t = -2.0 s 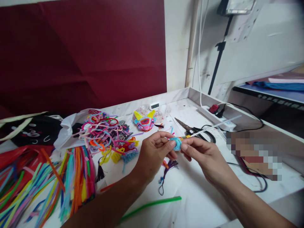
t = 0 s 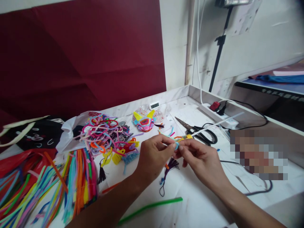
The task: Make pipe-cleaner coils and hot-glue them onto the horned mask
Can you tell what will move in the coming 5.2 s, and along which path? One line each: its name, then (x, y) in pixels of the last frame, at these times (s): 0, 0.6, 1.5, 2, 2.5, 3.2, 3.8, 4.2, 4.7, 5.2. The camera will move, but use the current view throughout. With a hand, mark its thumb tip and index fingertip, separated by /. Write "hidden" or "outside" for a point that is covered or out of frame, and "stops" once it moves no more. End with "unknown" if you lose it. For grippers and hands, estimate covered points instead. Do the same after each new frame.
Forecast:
light blue pipe-cleaner coil: (177, 146) (173, 147) (170, 141) (168, 142) (168, 142) (168, 143) (166, 144) (167, 147) (167, 153) (148, 158)
left hand: (178, 146)/(176, 146) (174, 148)/(172, 147) (169, 140)/(167, 138) (176, 146)/(168, 144) (173, 146)/(170, 145) (173, 146)/(168, 145) (170, 145)/(164, 143) (168, 145)/(165, 143) (173, 151)/(169, 150) (150, 155)/(149, 155)
right hand: (179, 147)/(176, 149) (174, 147)/(172, 152) (173, 139)/(174, 144) (171, 141)/(173, 145) (172, 142)/(173, 146) (172, 142)/(173, 149) (170, 146)/(169, 148) (169, 150)/(171, 152) (166, 156)/(170, 156) (172, 153)/(173, 151)

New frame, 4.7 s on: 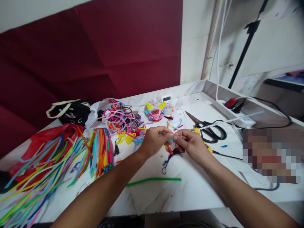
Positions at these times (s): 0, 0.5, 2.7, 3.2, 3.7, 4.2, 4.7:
light blue pipe-cleaner coil: (171, 137) (154, 141) stops
left hand: (176, 136)/(173, 135) (156, 138)/(156, 138) unknown
right hand: (170, 138)/(174, 140) (176, 137)/(177, 137) (180, 179)/(176, 181) (179, 175)/(176, 178) (174, 179)/(171, 183) (165, 188)/(161, 191) unknown

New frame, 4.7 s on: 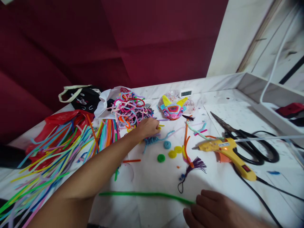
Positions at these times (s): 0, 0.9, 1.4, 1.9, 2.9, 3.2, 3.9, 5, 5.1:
orange pipe-cleaner triangle: hidden hidden hidden hidden (154, 117) (162, 112) (174, 134) (191, 157) (194, 159)
left hand: (158, 130)/(157, 130) (150, 149)/(151, 150) (154, 129)/(157, 129) (157, 125)/(158, 125) (150, 113)/(153, 112) (154, 108)/(158, 106) (164, 128)/(166, 128) (177, 152)/(174, 158) (179, 157)/(177, 164)

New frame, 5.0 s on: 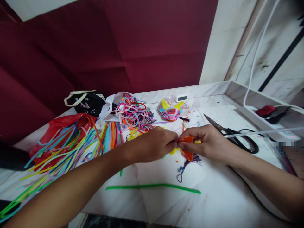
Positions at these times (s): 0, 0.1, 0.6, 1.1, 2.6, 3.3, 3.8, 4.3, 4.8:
orange pipe-cleaner triangle: (187, 146) (189, 147) (215, 203) (216, 200) (186, 141) (168, 132) (148, 139) (144, 143) (144, 143)
black scissors: (227, 132) (227, 132) (227, 132) (227, 132) (227, 132) (225, 131) (221, 127) (218, 123) (218, 123)
left hand: (176, 143)/(174, 149) (177, 146)/(176, 153) (181, 201)/(173, 204) (180, 194)/(179, 199) (182, 137)/(178, 145) (165, 129)/(164, 131) (143, 136)/(144, 138) (138, 127)/(140, 129) (160, 114)/(158, 112)
right hand: (179, 145)/(181, 148) (181, 148)/(183, 150) (194, 201)/(207, 204) (190, 194)/(201, 200) (233, 142)/(231, 144) (235, 144)/(231, 136) unknown

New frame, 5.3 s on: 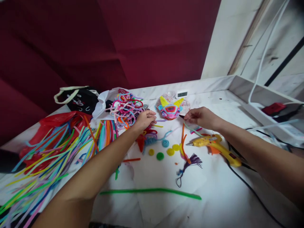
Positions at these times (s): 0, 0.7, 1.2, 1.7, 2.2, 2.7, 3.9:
light blue pipe-cleaner coil: (165, 143) (162, 143) (182, 115) (177, 116) (177, 111) (178, 105) (166, 167)
horned pipe-cleaner mask: (170, 110) (170, 110) (169, 109) (169, 109) (168, 103) (164, 91) (150, 105)
left hand: (156, 118)/(156, 114) (162, 116)/(161, 114) (164, 112)/(164, 113) (166, 112)/(167, 114) (168, 107)/(164, 107) (162, 95)/(160, 91) (136, 105)/(148, 102)
right hand: (188, 121)/(185, 121) (162, 144)/(163, 141) (180, 114)/(181, 116) (176, 114)/(176, 114) (176, 114)/(176, 108) (177, 109)/(176, 94) (228, 148)/(223, 148)

